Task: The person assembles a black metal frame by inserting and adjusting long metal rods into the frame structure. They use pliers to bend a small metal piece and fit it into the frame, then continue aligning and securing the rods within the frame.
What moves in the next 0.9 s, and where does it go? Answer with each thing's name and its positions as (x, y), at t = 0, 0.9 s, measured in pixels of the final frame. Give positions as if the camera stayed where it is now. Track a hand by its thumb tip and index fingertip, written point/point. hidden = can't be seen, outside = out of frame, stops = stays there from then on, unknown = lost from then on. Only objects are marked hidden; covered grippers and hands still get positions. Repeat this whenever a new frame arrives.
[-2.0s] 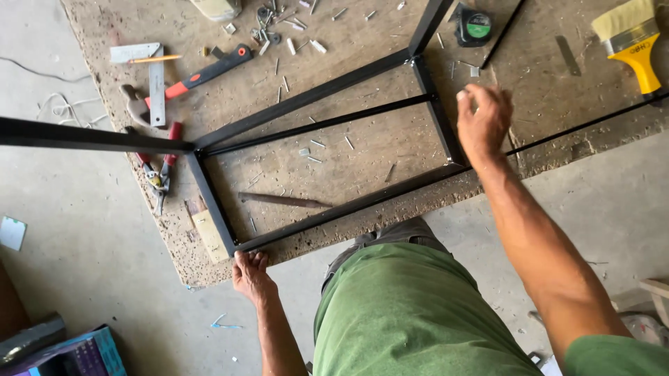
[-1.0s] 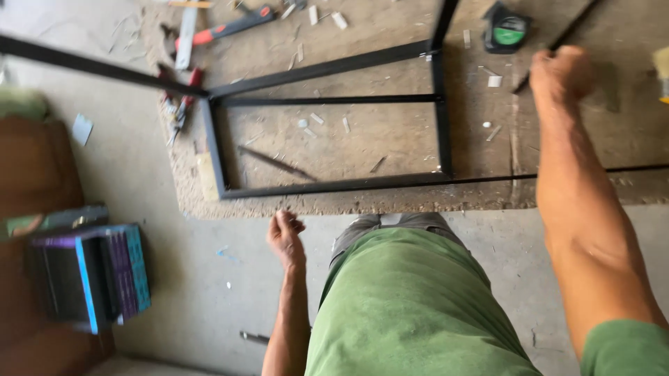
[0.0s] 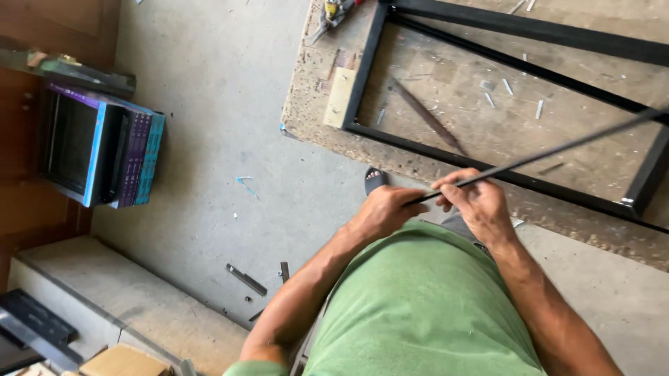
short black metal rod: (538, 157) (325, 81)
left hand: (425, 211)/(425, 197) (323, 152)/(324, 145)
right hand: (442, 183)/(444, 181) (404, 139)/(401, 131)

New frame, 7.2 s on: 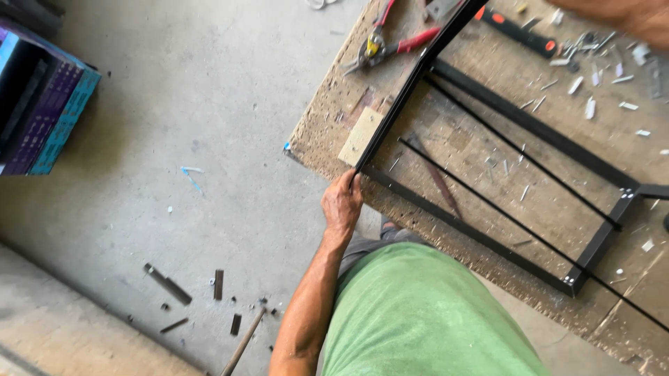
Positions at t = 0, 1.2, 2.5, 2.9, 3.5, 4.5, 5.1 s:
short black metal rod: (389, 120) (391, 118) (387, 125) (384, 131) (397, 138) (566, 248) (621, 259)
medium black metal rod: (456, 25) hidden hidden hidden (521, 99) (551, 192) (551, 192)
left hand: (357, 177)/(356, 173) (361, 177)/(360, 174) (361, 182)/(352, 172) (359, 191)/(346, 177) (342, 195)/(343, 193) (537, 260)/(528, 245) (629, 263)/(616, 257)

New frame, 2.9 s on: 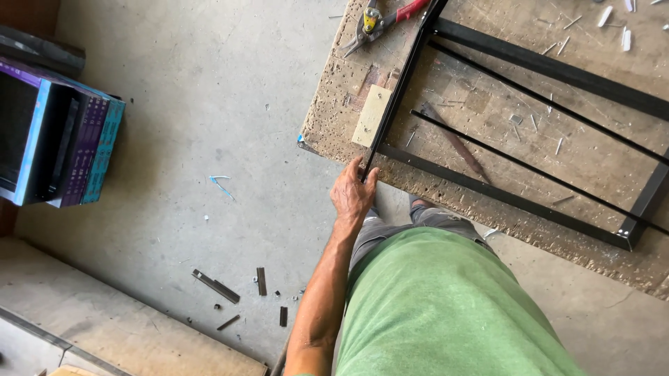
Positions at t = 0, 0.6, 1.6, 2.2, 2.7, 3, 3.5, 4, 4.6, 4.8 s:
short black metal rod: (393, 104) (407, 110) (609, 196) outside (587, 225) (530, 284) outside outside outside outside
medium black metal rod: hidden (538, 43) (592, 138) stops
left hand: (377, 170)/(362, 158) (359, 177)/(360, 174) (576, 214)/(565, 199) outside (630, 210)/(623, 197) (571, 256)/(567, 250) outside outside outside outside

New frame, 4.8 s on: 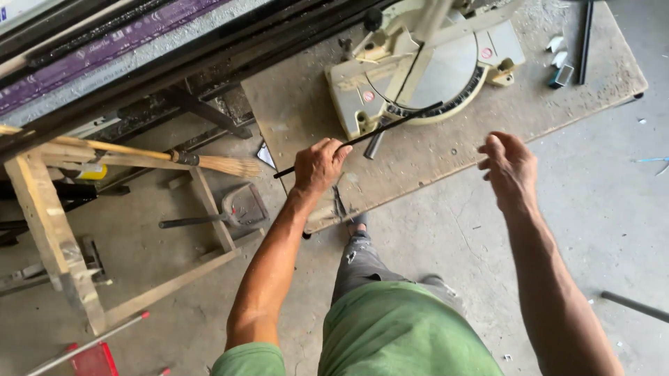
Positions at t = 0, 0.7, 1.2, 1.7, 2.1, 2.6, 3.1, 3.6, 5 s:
short black metal rod: (359, 140) (354, 116) (400, 146) (547, 207) (589, 299) outside outside outside outside
left hand: (351, 149)/(340, 151) (344, 126)/(337, 132) (383, 163)/(375, 167) (509, 227)/(498, 227) (540, 297)/(534, 299) outside outside outside outside
right hand: (493, 137)/(491, 136) (434, 212)/(433, 214) (443, 220)/(441, 219) (502, 267)/(494, 261) (536, 323)/(526, 314) outside outside outside outside

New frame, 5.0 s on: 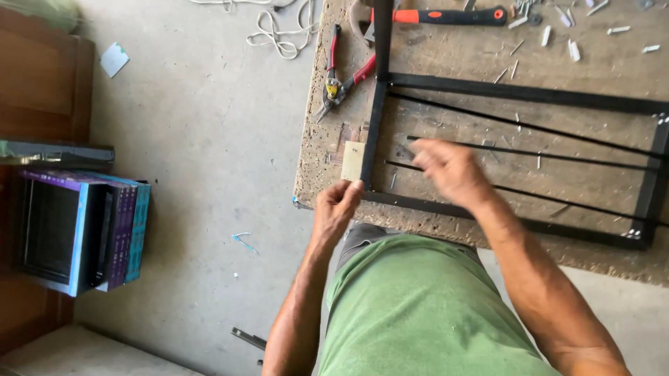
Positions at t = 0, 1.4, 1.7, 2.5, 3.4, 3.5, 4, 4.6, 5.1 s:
short black metal rod: (356, 186) (363, 147) (310, 137) (124, 100) (214, 24) (231, 14) outside outside (199, 10)
left hand: (359, 184)/(365, 195) (366, 147)/(371, 157) (312, 134)/(320, 140) (120, 105)/(138, 103) (210, 23)/(219, 37) (226, 11)/(237, 21) outside outside/(255, 5) outside/(243, 4)
right hand: (422, 157)/(415, 145) (436, 184)/(432, 179) (379, 173)/(376, 167) (232, 86)/(235, 85) outside outside outside outside outside

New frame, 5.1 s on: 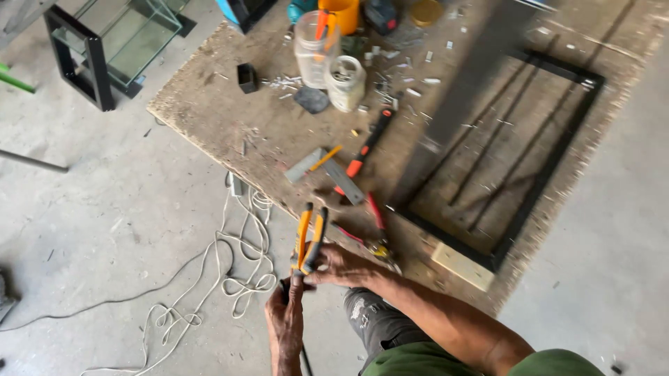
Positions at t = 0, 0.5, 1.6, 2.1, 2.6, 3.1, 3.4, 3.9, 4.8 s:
short black metal rod: (295, 326) outside outside outside outside outside outside outside outside
orange and grey pliers: (307, 249) (428, 368) outside outside outside outside outside outside outside
left hand: (294, 277)/(306, 282) outside outside outside outside outside outside/(668, 76) outside/(664, 47) (668, 40)/(652, 44)
right hand: (305, 278)/(299, 261) (445, 369)/(439, 340) outside outside outside outside outside outside outside

